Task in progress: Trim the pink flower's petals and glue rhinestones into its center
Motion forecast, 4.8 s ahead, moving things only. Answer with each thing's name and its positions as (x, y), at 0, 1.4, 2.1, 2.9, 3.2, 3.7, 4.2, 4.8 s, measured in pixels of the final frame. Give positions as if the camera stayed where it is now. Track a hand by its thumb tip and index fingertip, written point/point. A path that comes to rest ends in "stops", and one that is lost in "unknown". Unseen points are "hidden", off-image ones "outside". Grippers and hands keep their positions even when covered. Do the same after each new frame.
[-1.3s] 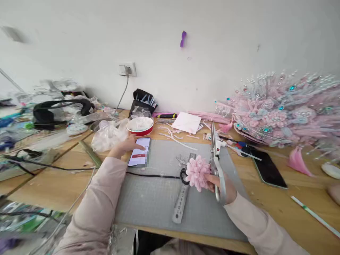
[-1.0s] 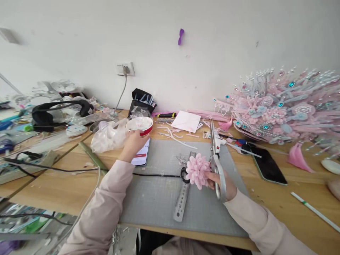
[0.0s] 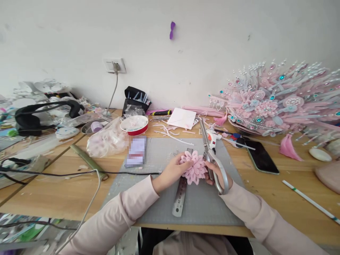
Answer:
pink fabric flower: (193, 166) (176, 149) (171, 144) (179, 151) (180, 152) (179, 151) (178, 152) (178, 155)
large silver scissors: (209, 154) (207, 155) (201, 162) (199, 163) (199, 163) (198, 163) (203, 159) (198, 163)
left hand: (196, 162)/(195, 160) (178, 147)/(181, 142) (171, 141)/(175, 138) (178, 147)/(182, 144) (178, 149)/(183, 144) (178, 148)/(182, 144) (180, 147)/(180, 144) (179, 145)/(179, 147)
right hand: (203, 160)/(203, 166) (211, 165)/(197, 164) (204, 177)/(194, 170) (200, 181)/(189, 170) (199, 180)/(189, 170) (199, 179)/(190, 171) (201, 174)/(193, 166) (209, 173)/(191, 170)

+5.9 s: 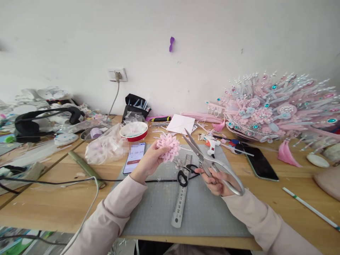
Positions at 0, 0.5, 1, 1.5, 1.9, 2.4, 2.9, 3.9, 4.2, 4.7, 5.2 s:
large silver scissors: (205, 161) (202, 167) (197, 164) (198, 163) (199, 163) (201, 164) (203, 163) (211, 159) (209, 162) (201, 168) (201, 169)
left hand: (171, 147)/(170, 143) (167, 143)/(167, 140) (167, 142)/(169, 138) (168, 144)/(169, 139) (169, 144)/(169, 139) (170, 145)/(168, 140) (173, 148)/(171, 144) (172, 148)/(171, 144) (170, 147)/(166, 145) (163, 140)/(159, 142) (170, 144)/(164, 145)
right hand: (215, 174)/(197, 172) (209, 181)/(195, 175) (200, 181)/(201, 168) (202, 177)/(202, 167) (203, 177)/(204, 168) (203, 175)/(207, 160) (204, 173)/(211, 159) (206, 164)/(198, 167) (210, 167)/(196, 171) (208, 184)/(194, 179) (208, 186)/(195, 179)

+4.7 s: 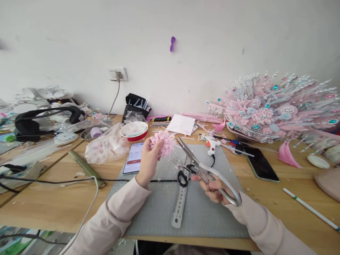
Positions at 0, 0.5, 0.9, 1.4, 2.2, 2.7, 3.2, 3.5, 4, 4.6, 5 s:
pink fabric flower: (163, 144) (167, 148) (177, 155) (179, 156) (177, 155) (178, 156) (179, 156) (178, 156) (177, 155) (166, 146) (165, 144)
left hand: (163, 140)/(160, 142) (170, 144)/(164, 145) (180, 152)/(176, 149) (181, 153)/(181, 148) (178, 150)/(179, 146) (178, 151)/(180, 149) (178, 151)/(178, 150) (178, 150)/(178, 150) (178, 152)/(176, 149) (169, 147)/(166, 141) (166, 144)/(163, 139)
right hand: (208, 184)/(195, 180) (208, 187)/(195, 179) (205, 186)/(192, 177) (206, 186)/(194, 178) (206, 186)/(194, 178) (204, 187)/(193, 179) (201, 185)/(191, 178) (200, 184)/(190, 178) (204, 177)/(194, 173) (204, 183)/(193, 177) (201, 186)/(192, 179)

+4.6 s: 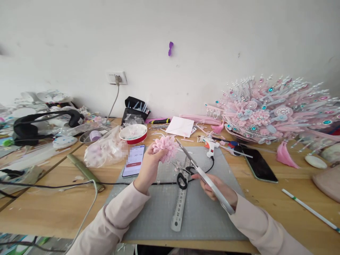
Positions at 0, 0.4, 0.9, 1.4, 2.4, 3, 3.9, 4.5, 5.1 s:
pink fabric flower: (165, 148) (164, 146) (164, 148) (159, 144) (164, 148) (166, 150) (166, 150) (165, 149) (163, 148)
left hand: (168, 149)/(165, 144) (165, 146)/(162, 141) (167, 146)/(165, 143) (164, 144)/(161, 141) (167, 148)/(164, 147) (170, 148)/(167, 146) (169, 147)/(166, 145) (167, 146)/(166, 143) (165, 145)/(163, 141)

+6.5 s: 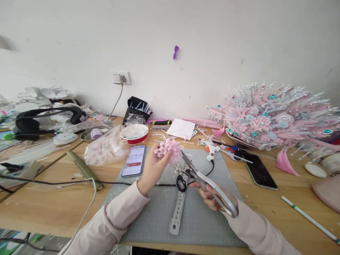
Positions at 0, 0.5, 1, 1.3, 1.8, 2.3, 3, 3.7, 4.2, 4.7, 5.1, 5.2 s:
pink fabric flower: (168, 150) (163, 148) (163, 148) (160, 148) (160, 147) (158, 145) (166, 150) (189, 178) (189, 177) (182, 165) (169, 150) (169, 151)
large silver scissors: (201, 177) (201, 176) (199, 177) (198, 178) (197, 178) (198, 178) (202, 177) (229, 166) (228, 166) (225, 163) (203, 172) (203, 173)
left hand: (171, 151)/(168, 150) (165, 146)/(162, 145) (164, 145)/(161, 145) (163, 145)/(160, 145) (163, 145)/(160, 143) (160, 142)/(158, 139) (168, 146)/(168, 143) (193, 178)/(188, 174) (194, 175)/(188, 172) (184, 161)/(185, 159) (170, 148)/(171, 143) (169, 148)/(170, 142)
right hand: (205, 191)/(192, 186) (207, 192)/(192, 185) (203, 196)/(192, 187) (200, 197)/(191, 189) (199, 196)/(192, 189) (199, 189)/(192, 189) (210, 190)/(192, 183) (204, 178)/(214, 175) (204, 177)/(214, 176) (220, 171)/(211, 174) (205, 193)/(193, 179) (204, 191)/(191, 180)

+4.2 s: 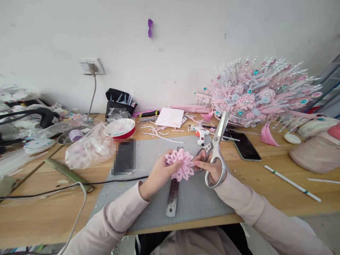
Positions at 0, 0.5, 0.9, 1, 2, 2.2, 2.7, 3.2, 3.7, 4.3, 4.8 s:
pink fabric flower: (180, 164) (172, 154) (157, 141) (156, 141) (174, 151) (173, 152) (175, 153) (174, 152) (170, 151) (173, 156) (173, 155)
large silver scissors: (217, 147) (213, 145) (194, 157) stops
left hand: (184, 161)/(179, 159) (173, 149)/(174, 147) (156, 139)/(158, 133) (155, 139)/(157, 133) (173, 150)/(177, 146) (174, 153)/(175, 144) (174, 153)/(175, 145) (173, 153)/(174, 144) (167, 148)/(170, 142) (171, 152)/(175, 147) (171, 150)/(174, 146)
right hand: (194, 162)/(204, 158) (208, 153)/(201, 158) (196, 175)/(185, 164) (195, 174)/(184, 166) (197, 173)/(185, 165) (198, 175)/(185, 166) (206, 172)/(187, 169) (208, 170)/(188, 170) (207, 172)/(186, 170) (200, 176)/(185, 169) (195, 178)/(185, 169)

